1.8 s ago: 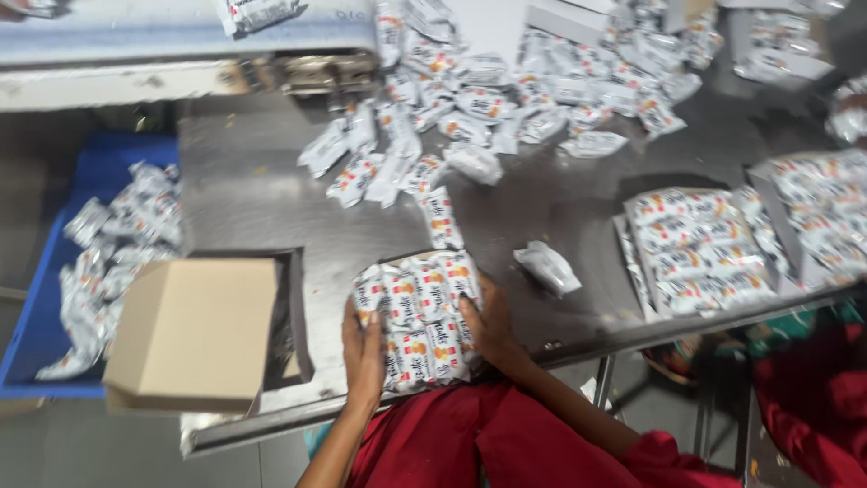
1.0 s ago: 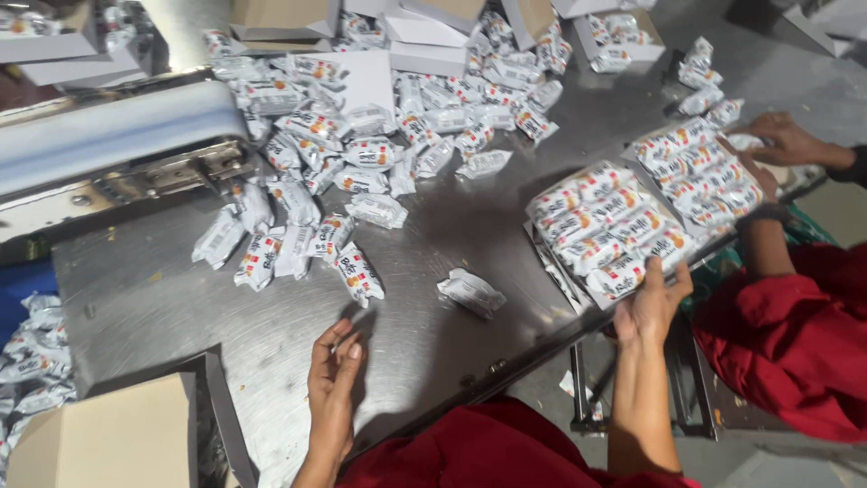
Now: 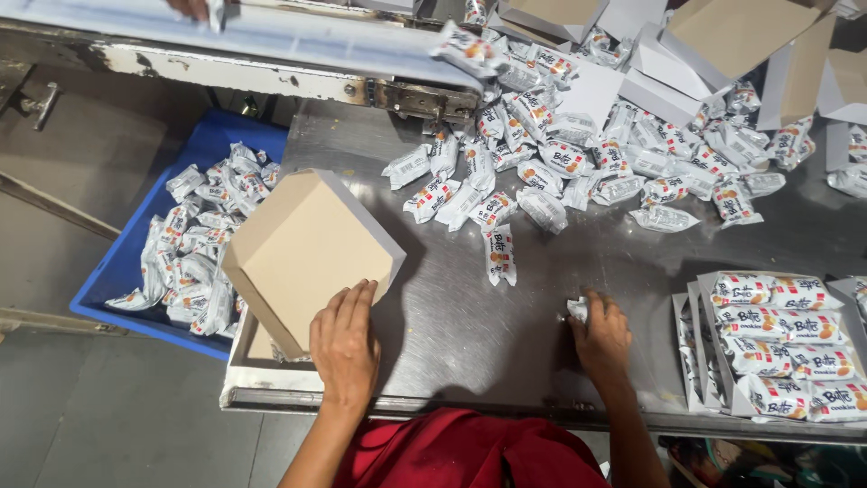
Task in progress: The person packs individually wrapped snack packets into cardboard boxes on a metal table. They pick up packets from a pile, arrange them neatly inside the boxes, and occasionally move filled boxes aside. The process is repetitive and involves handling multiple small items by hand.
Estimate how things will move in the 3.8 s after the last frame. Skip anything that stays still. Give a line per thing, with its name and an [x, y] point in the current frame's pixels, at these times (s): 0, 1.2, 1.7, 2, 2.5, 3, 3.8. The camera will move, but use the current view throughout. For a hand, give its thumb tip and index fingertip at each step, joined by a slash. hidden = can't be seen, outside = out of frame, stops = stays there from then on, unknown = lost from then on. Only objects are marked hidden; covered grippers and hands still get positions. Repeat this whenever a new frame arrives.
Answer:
open shallow cardboard box: [312, 258] [558, 362] [560, 345] stops
white snack packet: [578, 310] [589, 288] [587, 287] [598, 288] [518, 365] [518, 340] [506, 344]
white snack packet: [500, 253] [500, 253] [477, 215] [469, 222] [495, 347] [497, 344] [483, 345]
left hand: [359, 322]/[368, 280] [464, 353]/[480, 363] [493, 224]/[503, 204] [480, 240]/[487, 207] [506, 357]/[496, 323] [500, 355]/[498, 327] [499, 345]/[492, 310]
right hand: [572, 320]/[589, 289] [577, 298]/[602, 274] [575, 298]/[604, 276] [587, 296]/[614, 278] [513, 378]/[530, 345] [512, 346]/[528, 318] [502, 350]/[526, 322]

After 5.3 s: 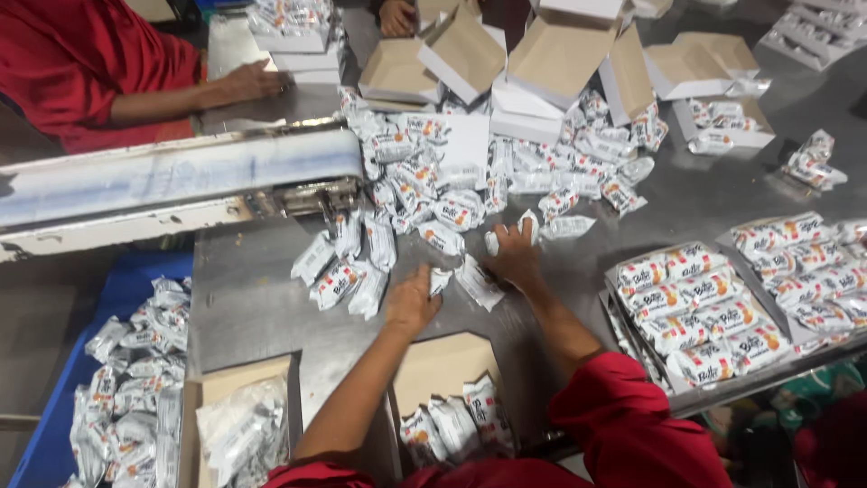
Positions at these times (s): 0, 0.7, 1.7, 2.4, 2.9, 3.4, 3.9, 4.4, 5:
white snack packet: [454, 427] [454, 427] [446, 443] hidden hidden hidden hidden [375, 466] [375, 466]
white snack packet: [421, 439] [421, 439] [419, 458] hidden hidden hidden hidden [344, 480] [344, 480]
white snack packet: [438, 281] [389, 382] [376, 398] [376, 398] [376, 398] [376, 398] [376, 398] [372, 387] [366, 376]
white snack packet: [528, 226] [473, 321] [455, 347] [455, 347] [431, 344] [485, 411] [470, 422] stops
white snack packet: [494, 243] [435, 357] [415, 382] [415, 382] [415, 382] [415, 382] [415, 382] [415, 382] [402, 366]
left hand: [437, 297]/[428, 266] [412, 389]/[384, 360] [437, 471]/[425, 424] [465, 484]/[460, 422] [472, 474]/[465, 413] [484, 472]/[454, 397] [474, 470]/[443, 408] [428, 412]/[417, 367] [379, 383]/[366, 354]
right hand: [484, 257]/[494, 229] [438, 376]/[436, 339] [456, 441]/[460, 417] [483, 440]/[475, 414] [431, 347]/[437, 305] [483, 403]/[485, 384] [470, 419]/[473, 391] [475, 408]/[471, 373] [409, 375]/[430, 332]

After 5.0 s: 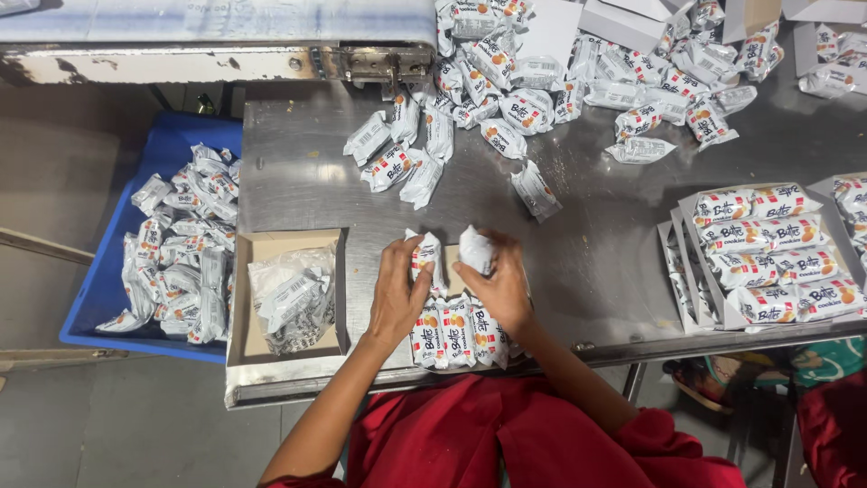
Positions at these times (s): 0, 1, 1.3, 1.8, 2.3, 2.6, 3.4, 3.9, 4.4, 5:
white snack packet: [425, 258] [421, 267] [421, 271] [424, 273] [428, 272] [425, 267] [404, 276] stops
white snack packet: [535, 191] [535, 191] [534, 185] [512, 232] [480, 267] [473, 258] [459, 262] stops
white snack packet: [423, 180] [423, 180] [423, 180] [423, 180] [423, 180] [423, 180] [463, 173] [496, 258] [491, 263] [493, 252]
white snack packet: [475, 251] [449, 271] [432, 263] stops
left hand: [431, 269]/[421, 239] [432, 280]/[437, 252] [429, 284]/[432, 260] [437, 289]/[438, 267] [439, 290]/[439, 271] [435, 289]/[434, 270] [488, 313]/[481, 267] [490, 317]/[469, 266] [487, 322]/[465, 267] [486, 348]/[464, 261]
right hand: [458, 269]/[486, 231] [443, 262]/[448, 251] [518, 204]/[529, 179] [501, 253]/[523, 219] [478, 283]/[487, 267] [465, 272]/[477, 253] [459, 198]/[478, 164] [499, 266]/[514, 244] [478, 262]/[484, 245] [473, 299]/[476, 250]

